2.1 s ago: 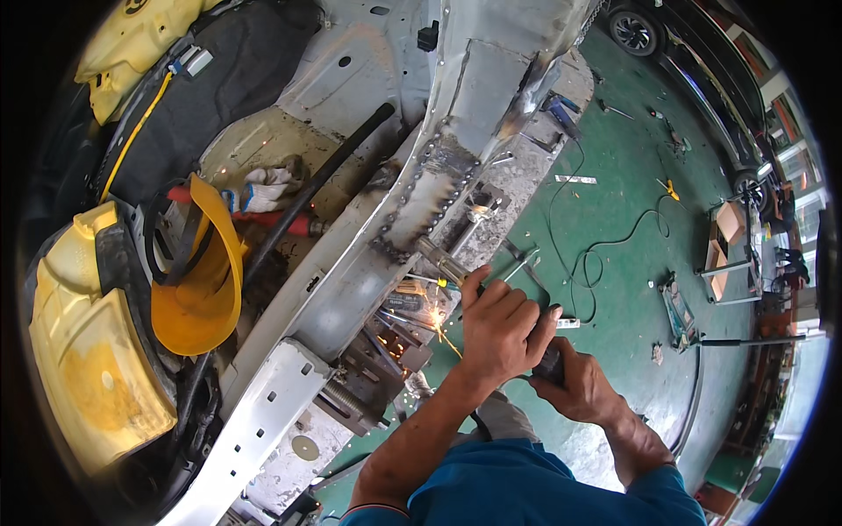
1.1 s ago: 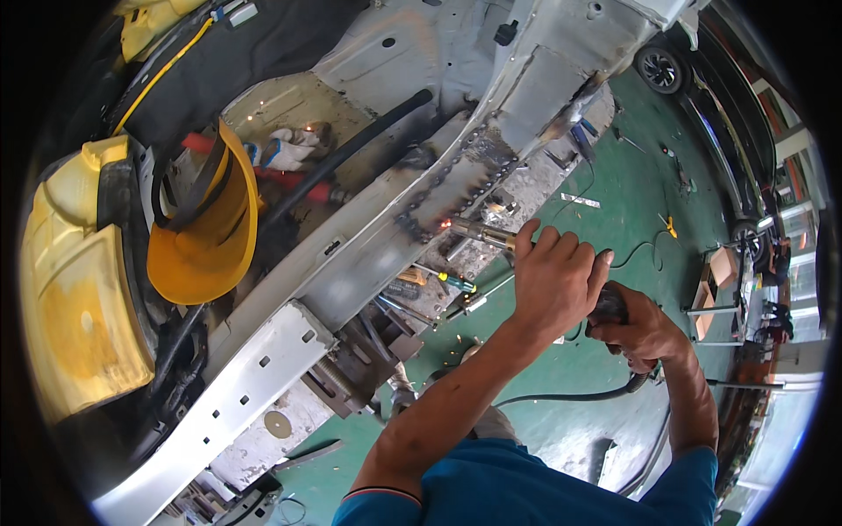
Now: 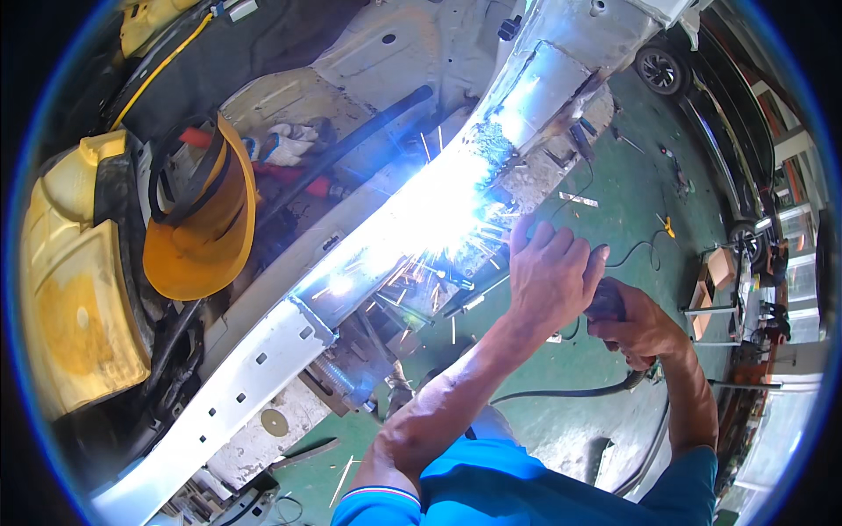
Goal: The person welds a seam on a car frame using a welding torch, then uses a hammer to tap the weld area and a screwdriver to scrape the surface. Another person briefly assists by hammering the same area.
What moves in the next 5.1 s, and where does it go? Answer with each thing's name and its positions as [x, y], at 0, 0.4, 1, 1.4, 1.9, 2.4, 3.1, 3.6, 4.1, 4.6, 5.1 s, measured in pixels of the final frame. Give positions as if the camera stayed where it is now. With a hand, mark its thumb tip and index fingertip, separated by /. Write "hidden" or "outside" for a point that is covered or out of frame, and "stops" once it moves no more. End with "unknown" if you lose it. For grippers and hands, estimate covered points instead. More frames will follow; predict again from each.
welding torch with black hose: [604, 302] [610, 306] [607, 305] [606, 304] [611, 322] [600, 339] [586, 344] [555, 354] [546, 316] stops
left hand: [601, 251]/[578, 263] [609, 253]/[587, 263] [605, 253]/[581, 265] [603, 254]/[579, 265] [618, 270]/[594, 278] [612, 282]/[588, 293] [603, 287]/[575, 302] [576, 304]/[546, 320] [568, 263]/[544, 273] [567, 260]/[542, 270] [563, 259]/[540, 271]
right hand: [590, 333]/[591, 307] [593, 334]/[593, 310] [591, 335]/[591, 308] [590, 333]/[591, 310] [593, 348]/[595, 323] [578, 361]/[584, 334] [564, 364]/[575, 338] [528, 376]/[543, 340] [522, 333]/[535, 309] [521, 331]/[536, 308] [519, 330]/[532, 300]

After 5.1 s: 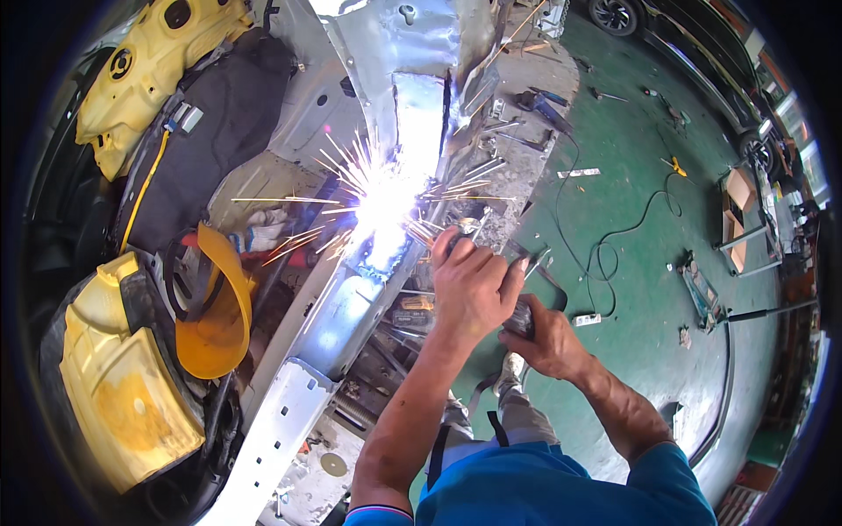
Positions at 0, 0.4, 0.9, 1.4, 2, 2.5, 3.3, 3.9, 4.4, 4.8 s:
welding torch with black hose: [520, 320] [525, 324] [518, 321] [519, 321] [559, 325] [558, 324] [543, 380] [551, 366] [553, 337] [547, 331]
left hand: [517, 262]/[497, 281] [529, 271]/[505, 287] [520, 264]/[497, 284] [519, 266]/[499, 280] [561, 289]/[545, 280] [556, 282]/[537, 296] [553, 342]/[527, 353] [564, 324]/[539, 334] [566, 286]/[539, 297] [561, 280]/[534, 289]
right hand: [502, 339]/[512, 306] [508, 344]/[519, 312] [502, 341]/[515, 313] [501, 340]/[512, 305] [539, 337]/[547, 309] [539, 341]/[543, 311] [522, 396]/[538, 357] [531, 381]/[544, 339] [535, 353]/[554, 309] [531, 349]/[548, 307]

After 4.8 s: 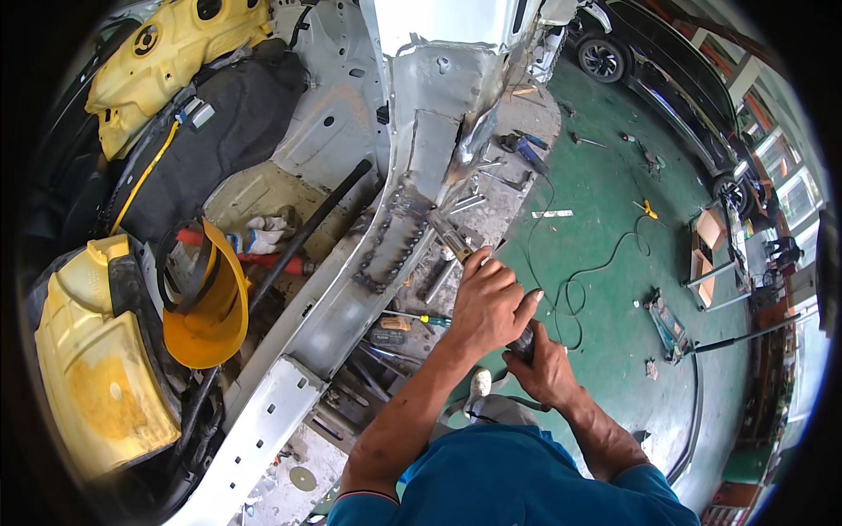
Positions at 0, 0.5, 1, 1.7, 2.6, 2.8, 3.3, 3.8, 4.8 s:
welding torch with black hose: [522, 342] [521, 342] [525, 344] [522, 342] [521, 372] [519, 373] [542, 311] [560, 236] [558, 235]
left hand: [536, 295]/[512, 304] [535, 294]/[513, 304] [539, 299]/[514, 309] [536, 295]/[514, 304] [530, 334]/[507, 341] [528, 333]/[505, 342] [542, 267]/[521, 276] [545, 204]/[528, 208] [541, 200]/[527, 207]
right hand: [507, 360]/[522, 323] [507, 360]/[521, 325] [506, 363]/[523, 326] [505, 361]/[522, 326] [504, 393]/[517, 353] [503, 396]/[515, 353] [525, 334]/[531, 298] [549, 262]/[545, 242] [552, 259]/[540, 241]

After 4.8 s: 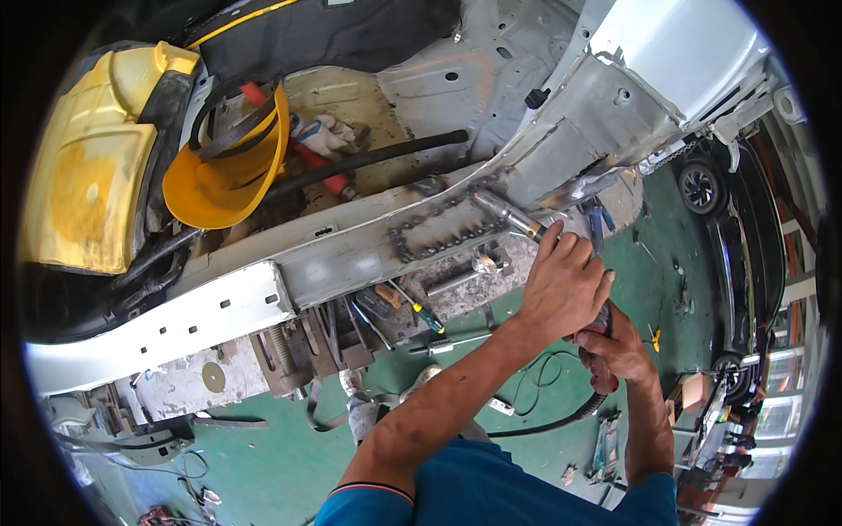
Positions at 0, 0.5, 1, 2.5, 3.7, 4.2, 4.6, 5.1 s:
welding torch with black hose: [600, 320] [595, 322] [586, 330] [580, 334] [585, 350] [573, 373] [580, 339] [596, 324]
left hand: [608, 278]/[591, 276] [604, 279]/[587, 277] [598, 288]/[580, 286] [592, 294]/[575, 290] [609, 414]/[622, 392] [586, 348]/[575, 328] [600, 297]/[579, 294] [610, 275]/[592, 275]
right hand: [579, 337]/[578, 313] [573, 339]/[575, 315] [563, 348]/[570, 328] [555, 353]/[565, 334] [585, 377]/[572, 368] [548, 379]/[560, 357] [556, 349]/[563, 329] [574, 338]/[579, 317]

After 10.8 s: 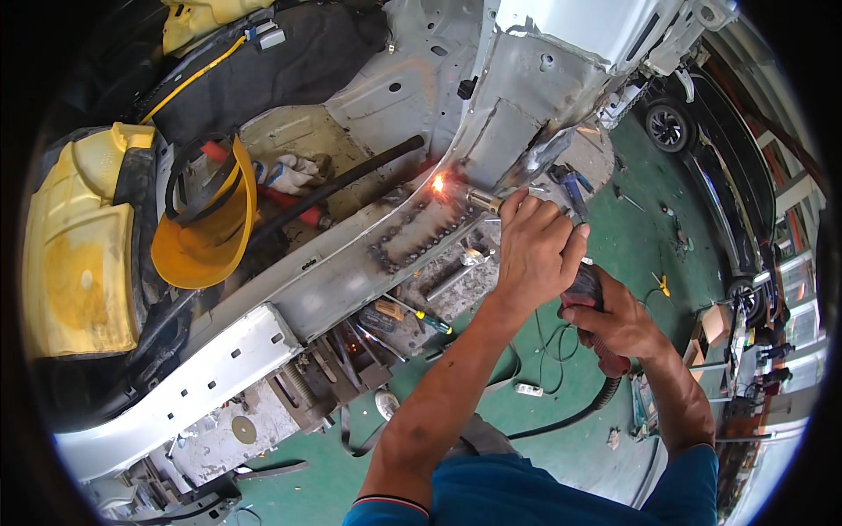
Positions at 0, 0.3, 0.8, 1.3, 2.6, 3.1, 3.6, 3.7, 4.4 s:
welding torch with black hose: [583, 287] [581, 289] [579, 294] [572, 352] [576, 295] stops
right hand: [568, 315]/[576, 299] [565, 316]/[577, 300] [566, 324]/[577, 304] [549, 373]/[561, 340] [560, 320]/[568, 303] [556, 321]/[564, 304] [558, 319]/[566, 305] stops

